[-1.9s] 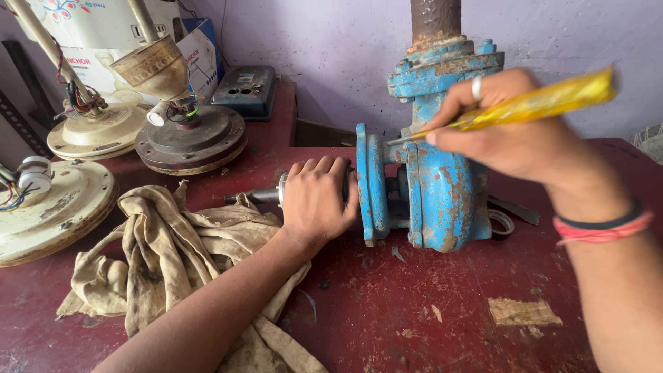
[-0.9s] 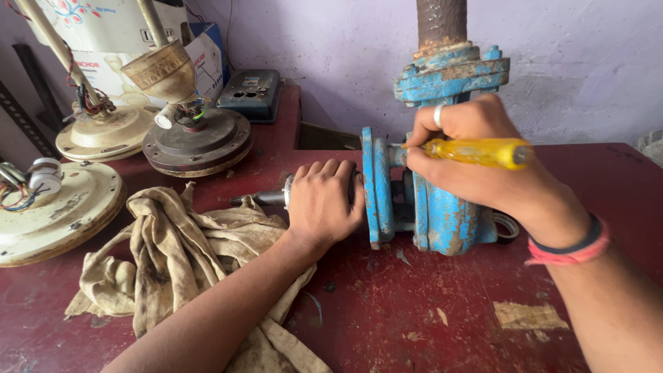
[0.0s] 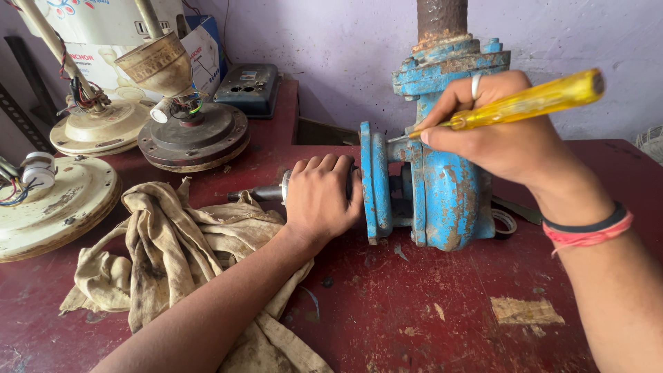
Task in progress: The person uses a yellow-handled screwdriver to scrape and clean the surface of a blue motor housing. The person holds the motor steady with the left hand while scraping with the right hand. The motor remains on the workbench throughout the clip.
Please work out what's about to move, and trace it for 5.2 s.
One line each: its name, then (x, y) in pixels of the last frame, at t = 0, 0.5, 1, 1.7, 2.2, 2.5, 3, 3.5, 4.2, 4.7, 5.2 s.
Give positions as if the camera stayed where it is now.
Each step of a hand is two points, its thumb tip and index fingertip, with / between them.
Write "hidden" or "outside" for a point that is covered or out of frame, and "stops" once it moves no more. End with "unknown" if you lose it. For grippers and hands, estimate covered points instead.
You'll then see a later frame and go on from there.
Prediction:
yellow-handled screwdriver: (497, 111) (466, 59) (481, 70) (484, 145) (416, 223) (437, 172) (425, 263) (352, 201) (339, 221) (342, 191) (334, 184)
blue pump motor housing with rotor: (431, 171) (429, 173) (430, 178) (429, 188) (435, 114) (435, 199) (443, 159) stops
left hand: (357, 176)/(344, 175) (358, 176)/(345, 175) (358, 175)/(345, 175) (358, 176)/(343, 177) (357, 177)/(342, 175) (358, 177)/(344, 176) (355, 182)/(358, 158) (367, 180)/(378, 144) (380, 162)/(382, 153) (384, 146)/(383, 143) (385, 138)/(381, 137)
right hand: (427, 135)/(429, 132) (418, 109)/(422, 111) (410, 124)/(423, 127) (404, 144)/(417, 146) (380, 182)/(398, 178) (393, 161)/(403, 153) (385, 206)/(392, 192) (394, 235)/(403, 209) (329, 297)/(346, 295) (326, 307)/(343, 300) (327, 308)/(338, 298)

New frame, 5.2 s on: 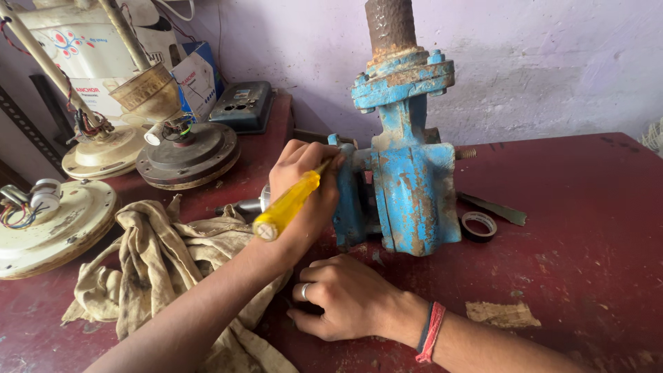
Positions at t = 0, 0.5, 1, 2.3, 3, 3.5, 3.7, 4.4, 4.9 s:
yellow-handled screwdriver: (293, 199) (282, 148) (306, 173) (294, 142) (312, 197) (298, 173) (295, 179) (299, 171) (308, 180)
left hand: (338, 152)/(335, 151) (335, 148)/(329, 149) (343, 148)/(333, 156) (366, 154)/(362, 151) (376, 155)/(372, 146) (373, 149)/(368, 142) (372, 155)/(367, 152) (372, 147)/(368, 145) (375, 151)/(370, 152)
right hand: (297, 318)/(310, 307) (297, 319)/(302, 305) (294, 313)/(302, 300) (296, 314)/(303, 301) (297, 306)/(289, 283) (296, 315)/(301, 304) (298, 312)/(293, 294) (301, 315)/(306, 302) (297, 311)/(286, 286)

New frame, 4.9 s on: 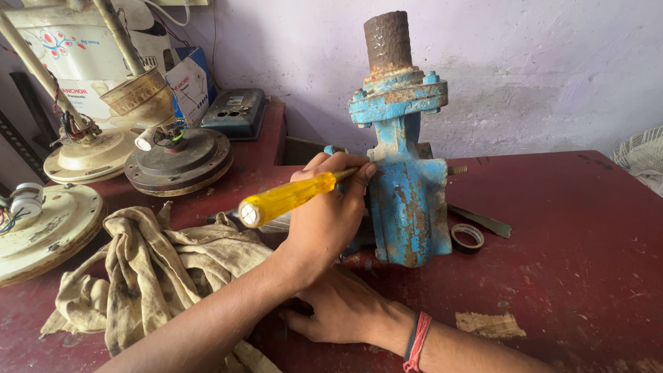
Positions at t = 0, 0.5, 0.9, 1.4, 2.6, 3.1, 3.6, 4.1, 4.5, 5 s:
yellow-handled screwdriver: (304, 191) (289, 172) (274, 154) (317, 182) (423, 216) (424, 187) (432, 195) (441, 198) (437, 187) (449, 188)
blue pump motor housing with rotor: (399, 178) (399, 178) (399, 178) (399, 178) (391, 173) (386, 179) stops
left hand: (369, 164)/(364, 165) (361, 161)/(356, 159) (359, 160)/(352, 159) (359, 191)/(354, 166) (333, 157)/(328, 169) (329, 154)/(329, 162) (330, 155)/(329, 162) (330, 155)/(332, 159) (331, 156)/(331, 164) (329, 156)/(333, 156)
right hand: (289, 320)/(279, 295) (289, 324)/(294, 311) (291, 323)/(291, 313) (318, 225)/(332, 203) (382, 203)/(383, 182) (385, 186)/(386, 164) (379, 182)/(383, 166) (387, 179)/(388, 168) (390, 178)/(393, 167) (394, 173)/(401, 170)

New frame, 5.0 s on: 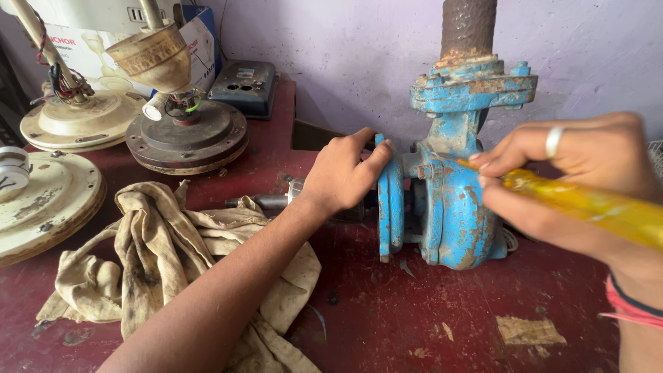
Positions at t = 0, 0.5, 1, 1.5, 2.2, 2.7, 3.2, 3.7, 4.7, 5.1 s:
yellow-handled screwdriver: (559, 197) (561, 176) (575, 181) (570, 199) (516, 188) (572, 151) (607, 165) (599, 202) (582, 175) (589, 179)
blue pump motor housing with rotor: (442, 176) (445, 175) (447, 176) (448, 178) (444, 173) (464, 173) (440, 164) stops
left hand: (387, 142)/(381, 143) (390, 143)/(384, 143) (391, 141)/(380, 150) (390, 141)/(381, 150) (360, 176)/(336, 188) (366, 265)/(320, 238) (337, 171)/(324, 175) (325, 166)/(316, 170) stops
right hand: (484, 172)/(495, 169) (480, 165)/(486, 160) (496, 168)/(504, 169) (486, 173)/(486, 166) (475, 161)/(481, 163) (504, 143)/(506, 145) (522, 165)/(527, 157) (522, 179)/(526, 172) (513, 165)/(523, 168) (516, 165)/(525, 169)

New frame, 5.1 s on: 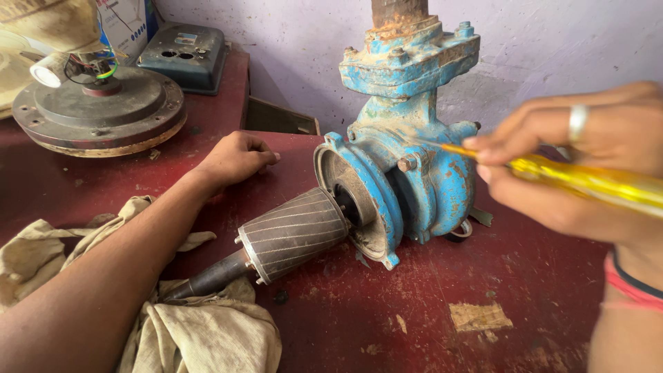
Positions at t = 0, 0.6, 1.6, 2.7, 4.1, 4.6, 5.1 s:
yellow-handled screwdriver: (565, 177) (566, 170) (551, 190) (523, 176) (522, 163) (517, 149) (526, 164)
right hand: (483, 159)/(494, 164) (485, 159)/(498, 162) (448, 148)/(462, 144) (450, 153)/(457, 149) (446, 134)/(455, 138) (451, 142)/(455, 143) (460, 160)/(462, 154)

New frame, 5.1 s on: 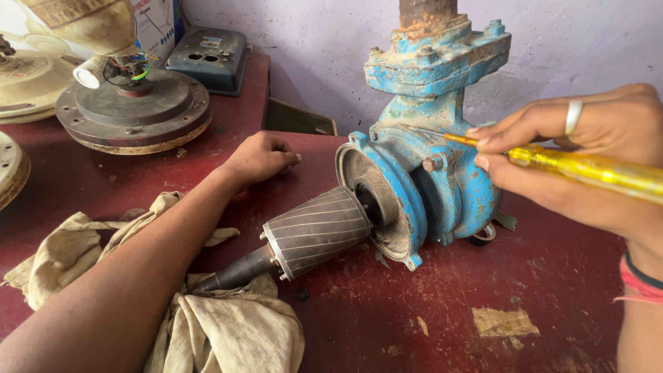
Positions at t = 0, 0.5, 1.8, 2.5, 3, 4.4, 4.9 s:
yellow-handled screwdriver: (559, 165) (594, 162) (556, 169) (583, 170) (569, 156) (585, 180) (589, 150)
right hand: (489, 161)/(491, 155) (535, 169)/(539, 164) (489, 160)/(497, 158) (509, 168)/(498, 162) (493, 152)/(488, 142) (542, 176)/(531, 178) (528, 152)/(525, 153)

